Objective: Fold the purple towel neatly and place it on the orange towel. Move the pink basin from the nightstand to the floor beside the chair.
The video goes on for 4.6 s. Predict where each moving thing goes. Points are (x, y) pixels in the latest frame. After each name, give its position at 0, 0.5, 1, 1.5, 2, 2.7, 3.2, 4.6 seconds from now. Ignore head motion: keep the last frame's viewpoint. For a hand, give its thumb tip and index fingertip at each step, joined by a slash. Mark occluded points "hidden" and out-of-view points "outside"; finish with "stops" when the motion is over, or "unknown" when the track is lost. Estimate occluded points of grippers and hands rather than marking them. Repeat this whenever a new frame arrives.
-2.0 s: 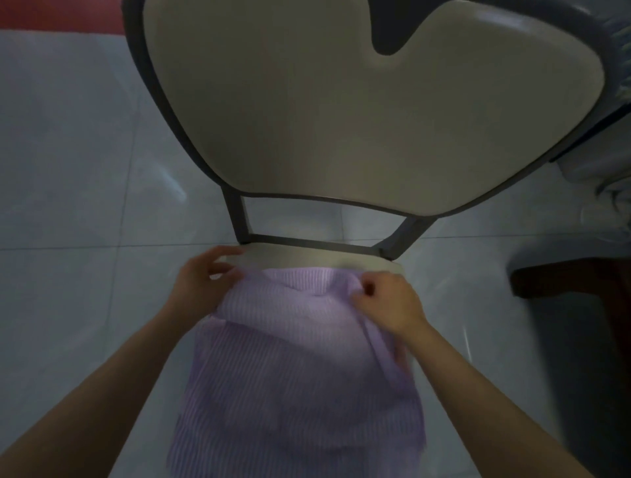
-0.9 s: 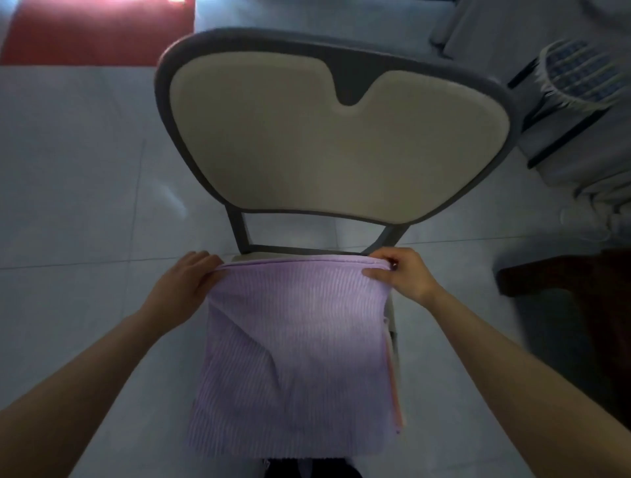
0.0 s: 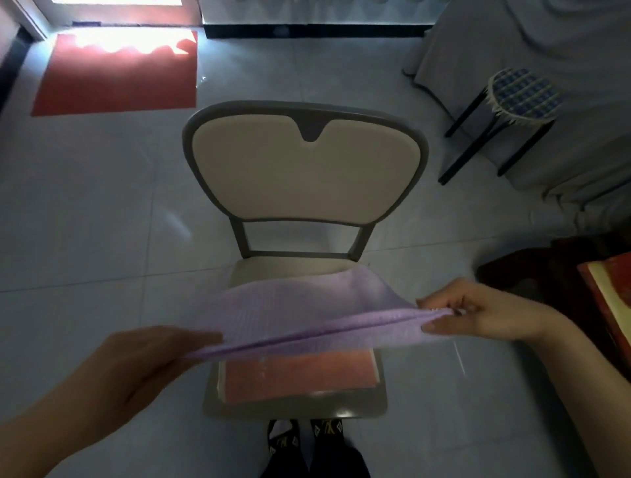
purple ribbed towel: (311, 317) (308, 335) (310, 336) (296, 350) (294, 335) (311, 333) stops
left hand: (198, 356)/(220, 345) (249, 299)/(248, 307) (259, 331)/(246, 335) (242, 344)/(226, 355) (247, 326)/(227, 315) (315, 259)/(301, 228) unknown
right hand: (419, 323)/(414, 333) (370, 305)/(375, 311) (361, 312)/(372, 318) (358, 326)/(371, 326) (348, 318)/(365, 297) (456, 304)/(480, 282) unknown

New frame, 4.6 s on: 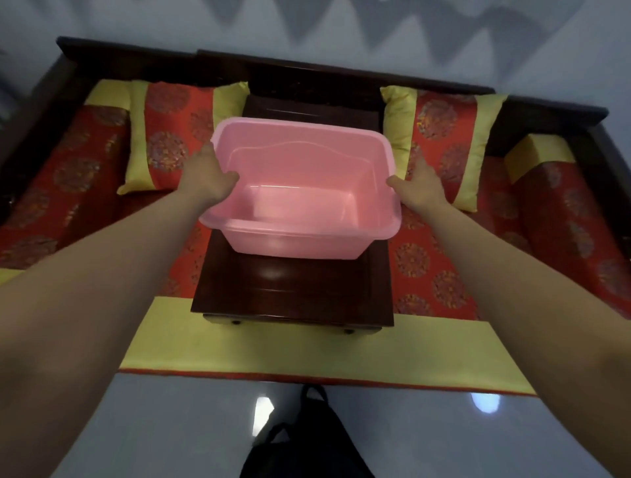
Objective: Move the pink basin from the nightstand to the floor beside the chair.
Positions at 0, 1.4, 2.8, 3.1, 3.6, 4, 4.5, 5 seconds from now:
pink plastic basin: (302, 189) outside outside outside outside outside outside outside
left hand: (236, 172)/(213, 153) outside outside outside outside outside outside outside
right hand: (389, 177)/(410, 167) (118, 193)/(130, 174) outside outside outside/(58, 475) (72, 471)/(92, 466) outside/(102, 477) outside/(74, 476)

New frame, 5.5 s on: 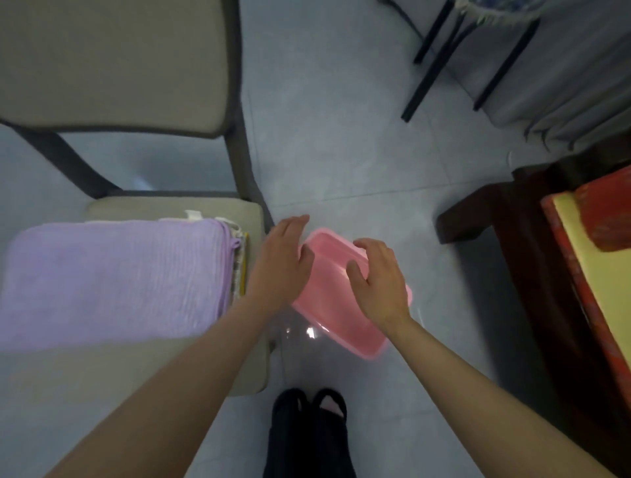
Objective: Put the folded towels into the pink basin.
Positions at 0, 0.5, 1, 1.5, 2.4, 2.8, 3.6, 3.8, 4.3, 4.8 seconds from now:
purple ribbed towel: (116, 283) (116, 283) (200, 279) (183, 296) (182, 288) (175, 264) (160, 263) (188, 261) (319, 243) (369, 276)
left hand: (303, 244)/(304, 214) (73, 265)/(40, 241) (60, 276)/(25, 269) (59, 284)/(29, 267) (29, 283)/(33, 305) (15, 273)/(22, 298) outside/(29, 235) outside/(59, 214) (272, 176)/(276, 184) (357, 249)/(351, 233)
right hand: (351, 262)/(355, 245) (206, 256)/(228, 237) (189, 269)/(222, 253) (189, 295)/(183, 275) (167, 269)/(188, 256) (186, 251)/(172, 261) (195, 247)/(217, 237) (237, 243)/(258, 241) (391, 296)/(386, 296) (408, 296)/(418, 295)

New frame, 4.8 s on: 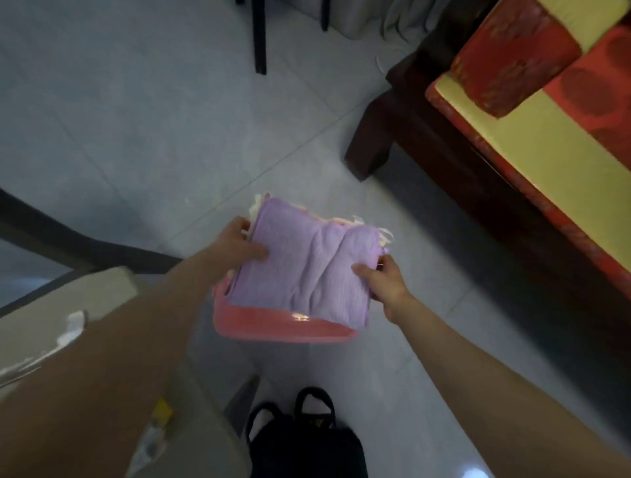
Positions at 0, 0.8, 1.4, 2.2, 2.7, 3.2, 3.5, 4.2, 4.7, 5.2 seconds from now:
purple ribbed towel: (308, 264) (294, 291) (291, 291) (279, 303) (279, 303) (279, 303) (279, 303) (279, 303) (279, 303) hidden
stack of folded towels with gray striped top: (44, 350) (44, 350) (44, 350) (44, 350) (44, 350) (44, 350) outside outside outside (215, 336)
left hand: (270, 256)/(257, 238) (272, 281)/(257, 278) (265, 307)/(265, 279) (265, 293)/(264, 260) (123, 345)/(101, 285) outside outside outside outside (136, 344)/(137, 324)
right hand: (353, 267)/(363, 259) (331, 288)/(344, 278) (311, 313)/(311, 279) (314, 299)/(322, 267) (222, 318)/(226, 269) (97, 416)/(142, 362) (91, 430)/(113, 402) (40, 435)/(72, 405) (62, 430)/(91, 392) (280, 340)/(306, 320)

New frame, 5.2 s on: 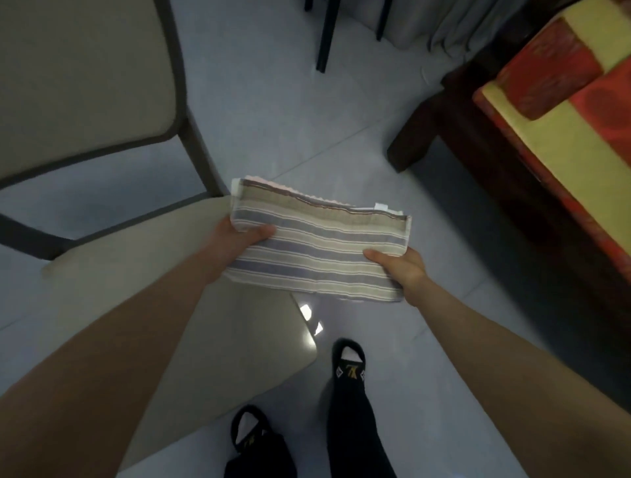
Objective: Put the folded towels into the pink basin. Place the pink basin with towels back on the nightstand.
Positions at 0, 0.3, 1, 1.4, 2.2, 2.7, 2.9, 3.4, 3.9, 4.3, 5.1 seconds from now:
pink plastic basin: (345, 246) (345, 246) (345, 246) (345, 246) (345, 246) (345, 246) (345, 246) (349, 245) (405, 240) (549, 259) outside
stack of folded towels with gray striped top: (317, 242) (351, 237) (343, 249) (336, 252) (335, 253) (343, 250) (343, 250) (344, 251) (394, 245) (514, 261) outside
left hand: (277, 230)/(270, 223) (330, 222)/(318, 220) (331, 242)/(321, 235) (314, 246)/(296, 231) (331, 263)/(326, 238) (328, 241)/(324, 221) (308, 222)/(290, 208) (295, 225)/(285, 235) (335, 213)/(323, 222) (411, 209)/(402, 197) outside
right hand: (363, 251)/(376, 247) (390, 238)/(408, 229) (368, 267)/(372, 236) (367, 264)/(372, 235) (347, 272)/(354, 246) (365, 256)/(369, 239) (387, 247)/(399, 238) (405, 244)/(398, 256) (467, 253)/(463, 261) (623, 309)/(623, 306) outside

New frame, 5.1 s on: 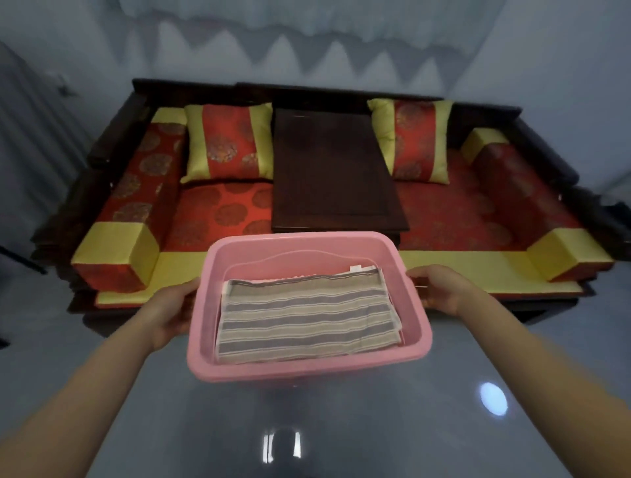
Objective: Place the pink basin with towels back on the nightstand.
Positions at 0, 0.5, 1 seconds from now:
pink plastic basin: (310, 307) (364, 192) (364, 136)
stack of folded towels with gray striped top: (308, 317) (362, 197) (361, 142)
left hand: (207, 278)/(211, 293) (289, 155)/(293, 168) (300, 112)/(304, 122)
right hand: (405, 279)/(403, 279) (443, 184)/(442, 183) (423, 131)/(423, 127)

